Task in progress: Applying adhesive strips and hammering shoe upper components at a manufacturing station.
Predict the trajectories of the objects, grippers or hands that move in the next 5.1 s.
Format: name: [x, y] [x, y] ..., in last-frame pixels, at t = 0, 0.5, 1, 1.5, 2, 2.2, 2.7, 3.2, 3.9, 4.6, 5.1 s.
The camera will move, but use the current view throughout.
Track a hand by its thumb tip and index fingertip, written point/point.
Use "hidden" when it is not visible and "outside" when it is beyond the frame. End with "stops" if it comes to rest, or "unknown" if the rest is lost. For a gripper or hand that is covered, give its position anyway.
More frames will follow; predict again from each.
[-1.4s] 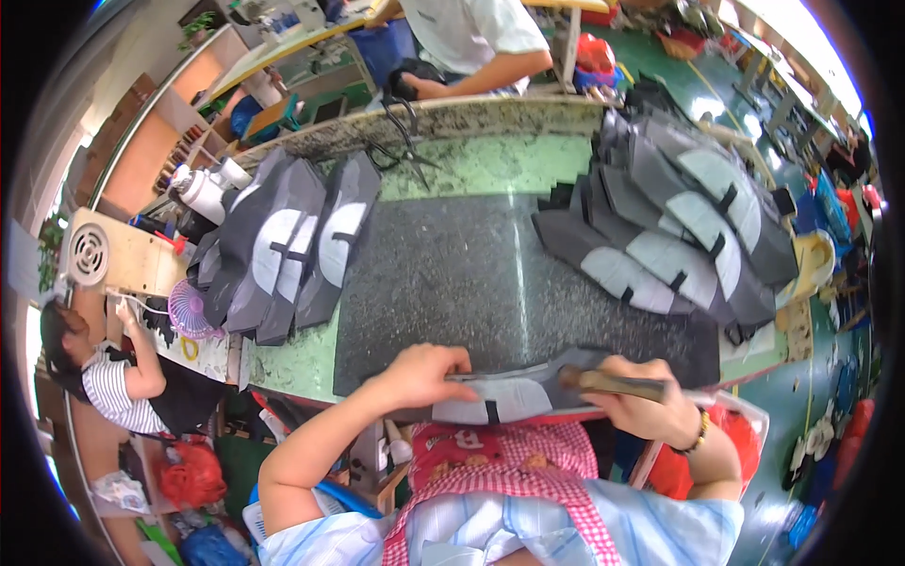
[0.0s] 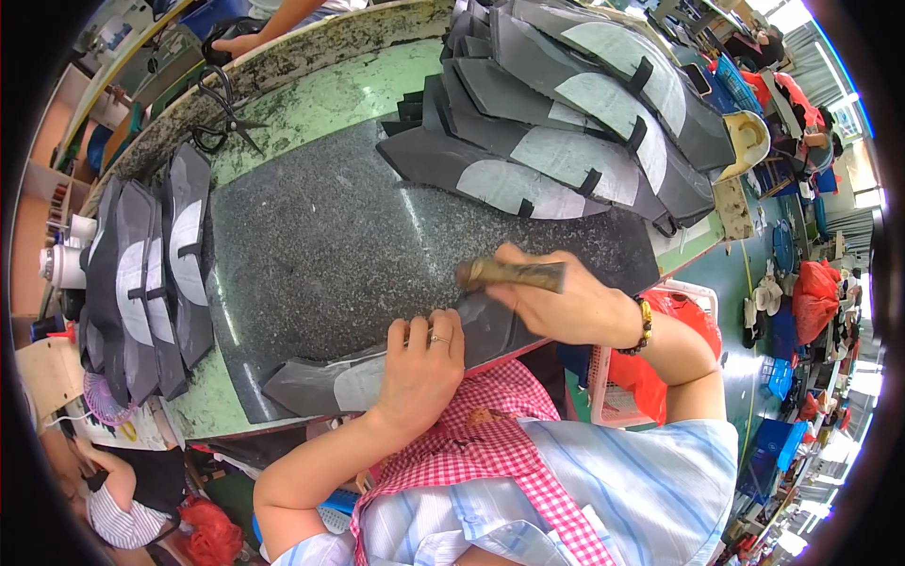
wooden-handled hammer: [520, 275] [491, 330] [473, 312] [442, 357] [518, 291] [538, 274] [475, 344] [442, 367] [409, 357] [408, 282] [734, 183]
gray shoe upper with white patch: [385, 374] [360, 391] [400, 388] [387, 399] [462, 344] [465, 344] [431, 379] [419, 388] [412, 388] [433, 345] [116, 268]
left hand: [442, 350]/[447, 313] [420, 356]/[424, 334] [398, 376]/[391, 356] [376, 392]/[375, 373] [439, 338]/[442, 319] [422, 357]/[429, 335] [407, 369]/[415, 352] [373, 380]/[383, 366] [361, 389]/[351, 371] [410, 374]/[409, 344] [144, 292]/[121, 276]
right hand: [494, 296]/[487, 279] [480, 341]/[471, 320] [457, 342]/[447, 324] [433, 374]/[412, 362] [500, 310]/[492, 298] [511, 301]/[505, 290] [476, 353]/[453, 342] [436, 371]/[407, 357] [406, 374]/[390, 359] [389, 322]/[379, 295] [718, 159]/[714, 147]

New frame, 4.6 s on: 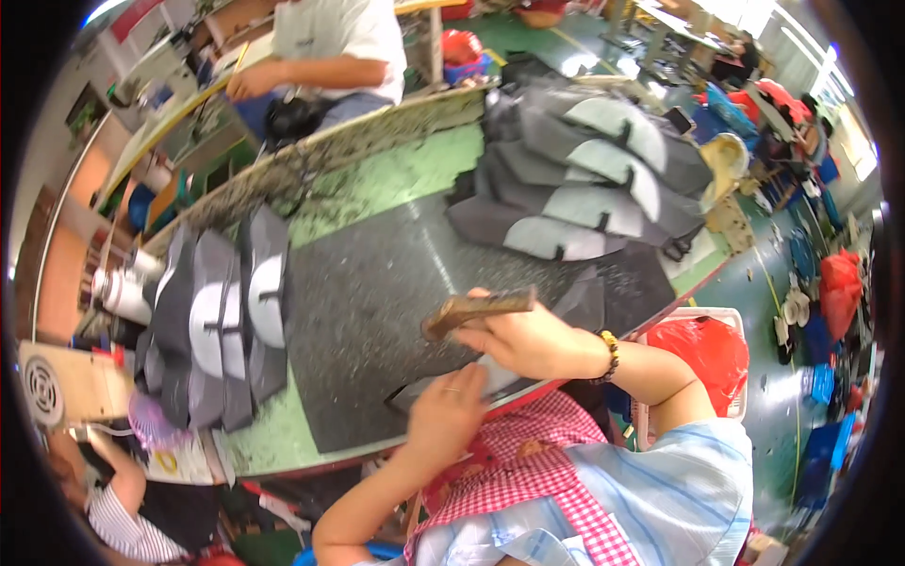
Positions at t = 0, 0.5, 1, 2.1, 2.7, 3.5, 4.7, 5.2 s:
wooden-handled hammer: [481, 308] [717, 198] [695, 182] [563, 357] [584, 281] [565, 315] [572, 305] [549, 329]
gray shoe upper with white patch: [498, 368] [192, 296] stops
gray shoe upper with white patch: hidden [616, 125] [612, 140] [462, 388] [486, 401] [479, 418] [460, 401] [456, 410]
left hand: [476, 401]/[474, 375] [217, 325]/[195, 306] [637, 178]/[648, 130] [483, 375]/[474, 345] [503, 373]/[500, 362] [483, 377]/[470, 372] [501, 379]/[505, 350] [490, 395]/[496, 373]
right hand: [467, 340]/[457, 321] [700, 183]/[696, 175] [673, 179]/[678, 168] [561, 366]/[553, 347] [570, 332]/[548, 288] [540, 366]/[524, 325] [553, 333]/[542, 323] [541, 356]/[528, 342]

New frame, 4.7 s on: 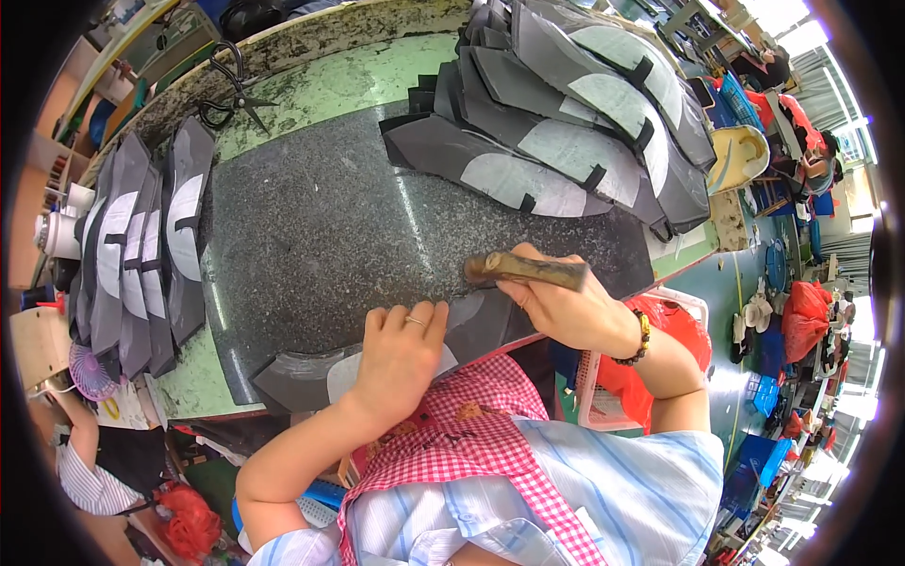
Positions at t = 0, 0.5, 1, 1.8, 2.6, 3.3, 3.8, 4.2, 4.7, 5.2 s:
wooden-handled hammer: [530, 269] [502, 288] [515, 259] [498, 288] [467, 306] [510, 274] [478, 311] [474, 306] [453, 297] [622, 239]
gray shoe upper with white patch: [385, 361] [379, 370] [404, 349] [442, 331] [421, 353] [462, 337] [454, 350] [448, 348] [448, 349] [397, 315]
left hand: [434, 340]/[442, 307] [419, 356]/[428, 331] [443, 321]/[442, 307] [422, 332]/[424, 302] [381, 357]/[384, 347] [393, 350]/[398, 335] [379, 357]/[390, 342] [380, 365]/[371, 350] [383, 361]/[377, 350] [397, 345]/[382, 299]
right hand: [502, 300]/[489, 285] [483, 324]/[470, 305] [483, 294]/[468, 280] [480, 297]/[474, 283] [442, 338]/[414, 324] [472, 313]/[457, 300] [436, 347]/[425, 333] [432, 350]/[423, 341] [420, 339]/[404, 327] [606, 264]/[604, 237]

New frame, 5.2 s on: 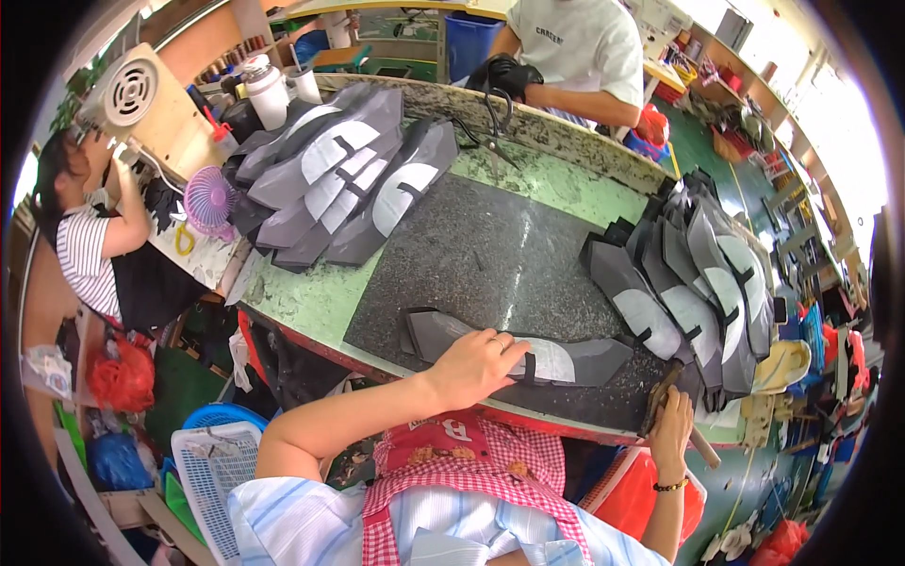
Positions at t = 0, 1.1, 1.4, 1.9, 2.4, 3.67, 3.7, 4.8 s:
gray shoe upper with white patch: [334, 149] [334, 149] [334, 149] [347, 165] [512, 146] [522, 152] stops
gray shoe upper with white patch: [523, 359] [530, 383] [516, 371] [516, 371] [516, 371] [501, 339] [498, 336] [511, 376]
black scissors: [491, 139] [502, 121] [535, 158] [558, 170] hidden hidden hidden hidden
stack of gray shoe uppers: [349, 177] [349, 177] [349, 177] [358, 185] [504, 168] [528, 185] stops
left hand: [507, 380]/[525, 341] [520, 409]/[527, 393] [468, 329]/[461, 290] [335, 166]/[298, 153] [511, 149]/[490, 113] [474, 372]/[497, 364] [469, 371]/[493, 364] [480, 412]/[502, 395]
right hand: [661, 410]/[669, 388] [480, 152]/[503, 127] [541, 172]/[543, 154] [414, 135]/[405, 143] [607, 182]/[598, 182] [727, 356]/[754, 359] [726, 351]/[753, 349] [603, 251]/[598, 243]

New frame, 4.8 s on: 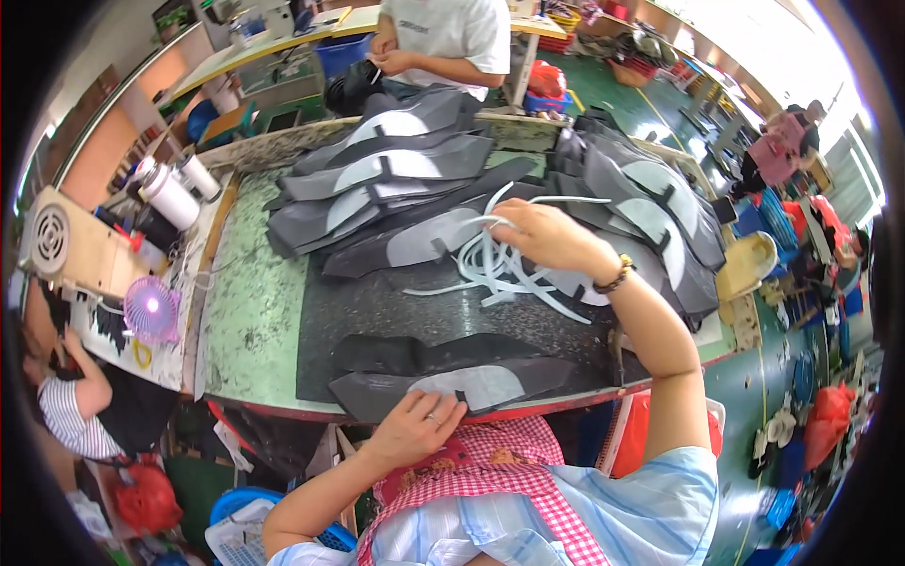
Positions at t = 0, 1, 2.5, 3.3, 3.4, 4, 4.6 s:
gray shoe upper with white patch: [461, 379] [447, 367] [458, 367] [445, 379] [451, 381] [455, 375] [435, 386]
pale blue adhesive strip: hidden [458, 385] [455, 370] [440, 382] [469, 375] [391, 382] [373, 399]
pale blue adhesive strip: [554, 200] [534, 221] stops
left hand: [443, 425]/[457, 402] [390, 403]/[387, 388] [490, 413]/[470, 364] [464, 436]/[458, 396] [475, 383]/[466, 342] [470, 389]/[479, 373] [490, 402]/[492, 377]
right hand: [494, 231]/[491, 224] [471, 383]/[461, 372] [512, 345]/[514, 336] [518, 359]/[533, 341] [520, 362]/[534, 351] [528, 376]/[517, 349] [542, 371]/[507, 340]

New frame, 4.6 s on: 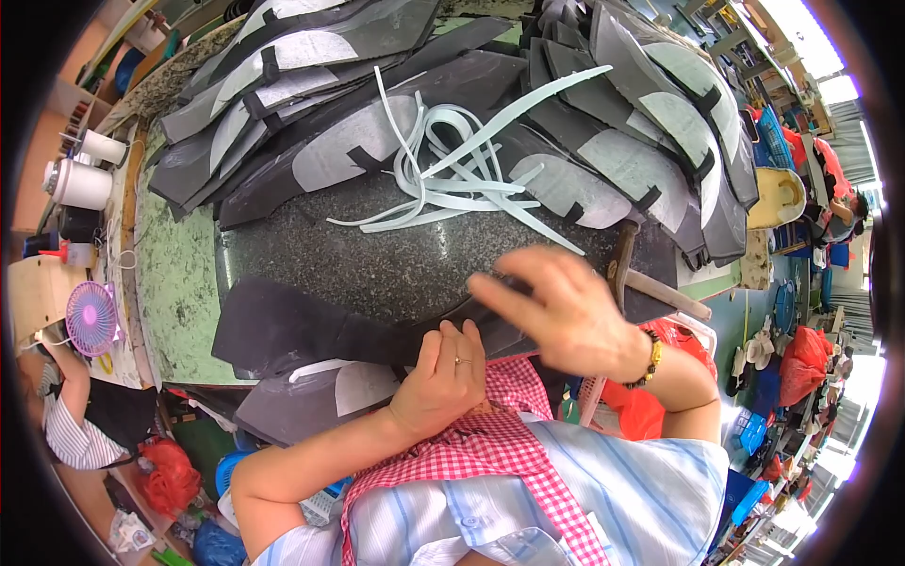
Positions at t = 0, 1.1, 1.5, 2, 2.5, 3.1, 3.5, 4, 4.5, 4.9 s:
gray shoe upper with white patch: [276, 62] [276, 62] [276, 62] [276, 62] [276, 62] [276, 62] [288, 58] [403, 338] stops
gray shoe upper with white patch: [389, 347] [374, 352] [386, 363] [401, 353] [399, 355] [171, 297] [173, 285] stops
pale blue adhesive strip: [318, 368] [334, 334] hidden hidden hidden hidden hidden hidden hidden hidden
pale blue adhesive strip: [516, 109] [516, 109] [516, 109] [516, 109] [516, 109] [522, 110] [544, 93] [621, 109] [480, 350] [421, 338]
left hand: [461, 356]/[463, 323] [354, 389]/[320, 340] [290, 331]/[284, 338] [307, 363]/[294, 337] [390, 406]/[398, 375] [192, 293]/[173, 277] [282, 72]/[278, 42] [399, 380]/[410, 355] [393, 358]/[394, 340] [338, 357]/[341, 357]
right hand: [528, 321]/[480, 286] [365, 367]/[346, 333] [381, 401]/[349, 366] [380, 408]/[342, 363] [493, 393]/[450, 344] [442, 183]/[451, 164] [520, 137]/[519, 130] [616, 112]/[584, 108] [464, 344]/[446, 340] [449, 336]/[452, 321]

